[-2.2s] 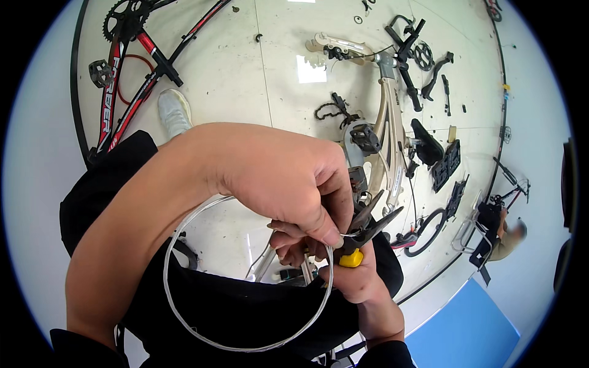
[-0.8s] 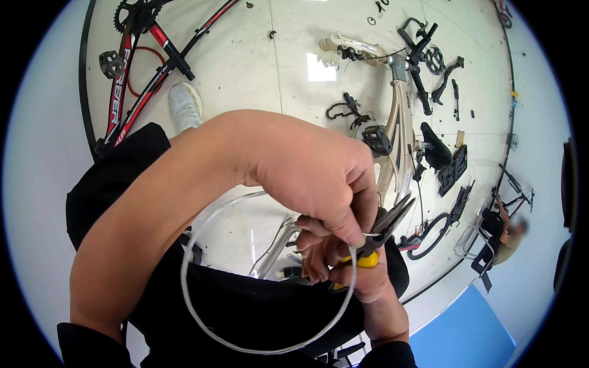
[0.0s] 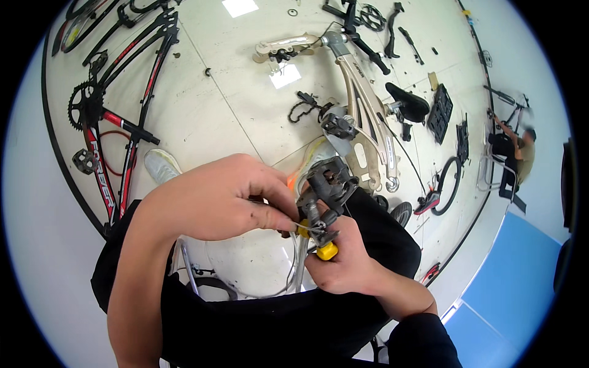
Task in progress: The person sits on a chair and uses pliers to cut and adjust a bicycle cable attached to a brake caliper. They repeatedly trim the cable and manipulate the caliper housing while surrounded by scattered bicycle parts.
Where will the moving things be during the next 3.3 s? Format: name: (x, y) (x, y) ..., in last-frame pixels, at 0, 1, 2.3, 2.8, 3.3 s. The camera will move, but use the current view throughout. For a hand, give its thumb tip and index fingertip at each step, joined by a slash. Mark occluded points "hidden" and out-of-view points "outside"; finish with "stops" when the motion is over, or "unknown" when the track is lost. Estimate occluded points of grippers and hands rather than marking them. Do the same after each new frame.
yellow-handled needle-nose pliers: (318, 241) (319, 269) (317, 265) (317, 268) (320, 264)
dark gray brake caliper: (327, 187) (322, 217) (310, 212) stops
coiled silver brake cable: (253, 296) (228, 341) (229, 347) (234, 351) (239, 355)
left hand: (286, 234)/(291, 224) (279, 278)/(290, 263) (271, 271)/(282, 258) (274, 275)/(284, 263) (276, 269)/(284, 261)
right hand: (314, 253)/(292, 229) (308, 285)/(296, 271) (309, 292)/(284, 279) (308, 296)/(277, 271) (300, 294)/(286, 275)

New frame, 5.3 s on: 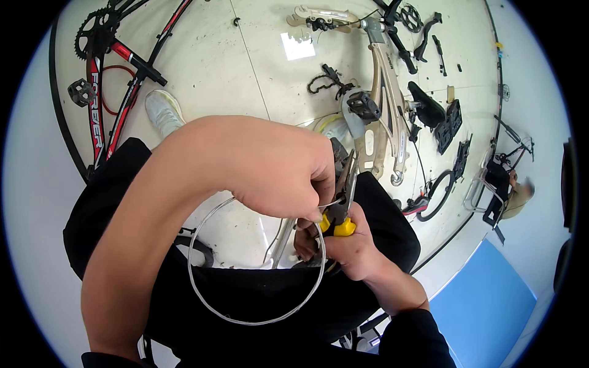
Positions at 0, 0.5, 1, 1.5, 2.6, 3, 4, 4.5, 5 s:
yellow-handled needle-nose pliers: (338, 215) (340, 215) (343, 222) (353, 220) (326, 213) (326, 219) (314, 260) (329, 256) (343, 235)
dark gray brake caliper: (339, 161) (350, 186) (348, 187) hidden hidden hidden (333, 205) (338, 199) (341, 187)
coiled silver brake cable: (255, 323) (253, 320) (251, 320) (266, 327) (241, 313) (241, 318) (275, 338) (267, 330) (266, 328)
left hand: (300, 213)/(299, 217) (298, 212)/(293, 220) (298, 219)/(299, 229) (306, 224)/(299, 229) (267, 216)/(266, 218) (269, 222)/(271, 221) (289, 277)/(298, 264) (295, 272)/(300, 260) (295, 244)/(302, 239)
right hand: (307, 255)/(307, 233) (327, 252)/(299, 221) (331, 255)/(306, 219) (338, 258)/(312, 220) (310, 246)/(293, 227) (309, 260)/(287, 223) (324, 285)/(295, 272) (322, 274)/(313, 271) (324, 264)/(312, 253)

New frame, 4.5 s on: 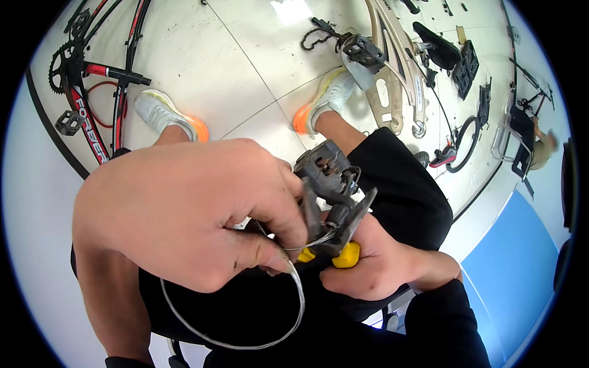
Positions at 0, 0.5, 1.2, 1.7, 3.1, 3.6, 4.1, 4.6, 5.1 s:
yellow-handled needle-nose pliers: (329, 246) (335, 223) (256, 115) (274, 130) (270, 113) (265, 106) (273, 106) (279, 106) (279, 106)
dark gray brake caliper: (326, 175) (328, 159) (260, 87) (264, 89) (284, 69) (222, 54) (283, 60) (396, 117) (376, 92)
coiled silver brake cable: (241, 347) (247, 341) (223, 198) (206, 238) (196, 280) (163, 214) (245, 316) (201, 362) (347, 154)
left hand: (274, 279)/(283, 261) (277, 240)/(287, 232) (219, 103)/(224, 100) (215, 119)/(217, 119) (223, 121)/(223, 118) (178, 73)/(167, 87) (219, 102)/(235, 105) (184, 220)/(235, 185) (289, 136)/(290, 104)
right hand: (321, 269)/(309, 266) (323, 257)/(304, 246) (260, 125)/(249, 122) (266, 149)/(256, 147) (247, 135)/(226, 134) (267, 126)/(260, 120) (267, 113)/(279, 104) (414, 67)/(333, 78) (396, 95)/(390, 63)

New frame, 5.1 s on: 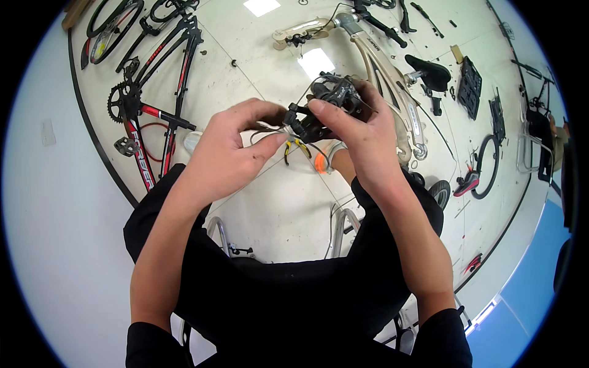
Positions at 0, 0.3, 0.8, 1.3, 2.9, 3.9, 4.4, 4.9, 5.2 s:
yellow-handled needle-nose pliers: (295, 145) (295, 145) (295, 145) (295, 145) (295, 145) (292, 146) (305, 138) (355, 114) (302, 190)
dark gray brake caliper: (322, 109) (331, 103) (322, 130) (328, 154) (308, 203) (256, 106) (254, 97) (251, 108) (255, 107)
coiled silver brake cable: (318, 152) (293, 175) (271, 226) (266, 247) (253, 303) (256, 227) (231, 235) (224, 244) (238, 218)
left hand: (278, 141)/(279, 126) (270, 126)/(266, 113) (269, 145)/(264, 133) (277, 176)/(273, 161) (277, 201)/(283, 197) (220, 120)/(225, 121) (217, 112)/(228, 123) (225, 115)/(230, 117) (225, 123)/(232, 119)
right hand: (316, 103)/(336, 91) (326, 95)/(345, 86) (330, 94)/(331, 111) (314, 111)/(324, 156) (306, 208)/(297, 180) (286, 163)/(305, 152) (302, 142)/(299, 143) (353, 186)/(319, 119) (320, 222)/(278, 183)

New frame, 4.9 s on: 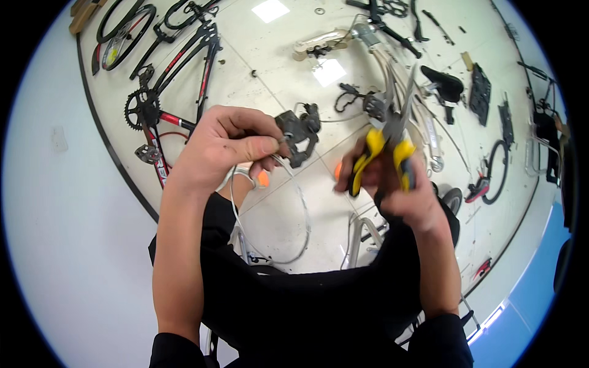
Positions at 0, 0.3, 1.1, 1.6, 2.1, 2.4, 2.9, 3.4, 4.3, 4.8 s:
yellow-handled needle-nose pliers: (390, 138) (335, 205) (328, 206) (342, 203) (346, 207) (349, 207) (343, 211) (372, 232) (364, 227) (365, 228)
dark gray brake caliper: (298, 132) (301, 132) (295, 135) (302, 137) (308, 150) (309, 156) (296, 165) (305, 174) (315, 180) (317, 182)
coiled silver brake cable: (276, 262) (294, 239) (275, 256) (287, 272) (298, 299) (303, 302) (283, 258) (282, 273) (302, 272) (322, 248)
left hand: (275, 140)/(276, 139) (273, 146)/(279, 142) (276, 168)/(274, 163) (302, 178)/(296, 179) (305, 181)/(303, 181) (310, 189)/(309, 189) (293, 208)/(288, 205) (308, 232)/(305, 231) (316, 229)/(311, 228) (319, 230)/(314, 228)
right hand: (390, 205)/(360, 144) (357, 236)/(318, 201) (353, 240)/(308, 201) (358, 227)/(330, 189) (367, 234)/(340, 204) (369, 232)/(334, 201) (358, 238)/(313, 205) (365, 246)/(315, 221) (346, 237)/(322, 219) (344, 234)/(327, 223)

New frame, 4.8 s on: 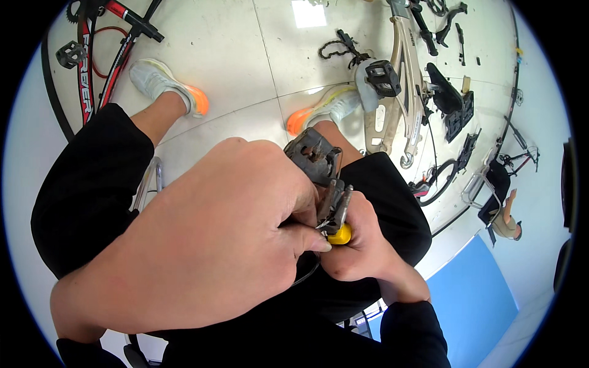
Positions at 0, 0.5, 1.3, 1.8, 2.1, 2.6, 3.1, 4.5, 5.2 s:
yellow-handled needle-nose pliers: (335, 225) (331, 216) (325, 189) (324, 190) (328, 177) (322, 176) (336, 169) (462, 110) (439, 88)
dark gray brake caliper: (317, 162) (323, 158) (316, 127) (317, 130) (323, 121) (317, 125) (331, 117) (477, 108) (463, 102)
coiled silver brake cable: (304, 277) (248, 307) (239, 299) (238, 293) (242, 287) (239, 285) (250, 298) (393, 178) (417, 186)
left hand: (304, 247)/(292, 237) (295, 230)/(292, 224) (282, 201)/(275, 201) (284, 192)/(274, 192) (296, 188)/(283, 191) (302, 188)/(286, 189) (318, 189)/(297, 186) (472, 99)/(462, 97) (463, 96)/(454, 92)
right hand: (320, 240)/(302, 220) (304, 235)/(295, 235) (301, 216)/(278, 181) (301, 214)/(284, 175) (302, 207)/(281, 174) (303, 205)/(277, 181) (306, 199)/(297, 173) (459, 107)/(457, 99) (440, 92)/(424, 88)

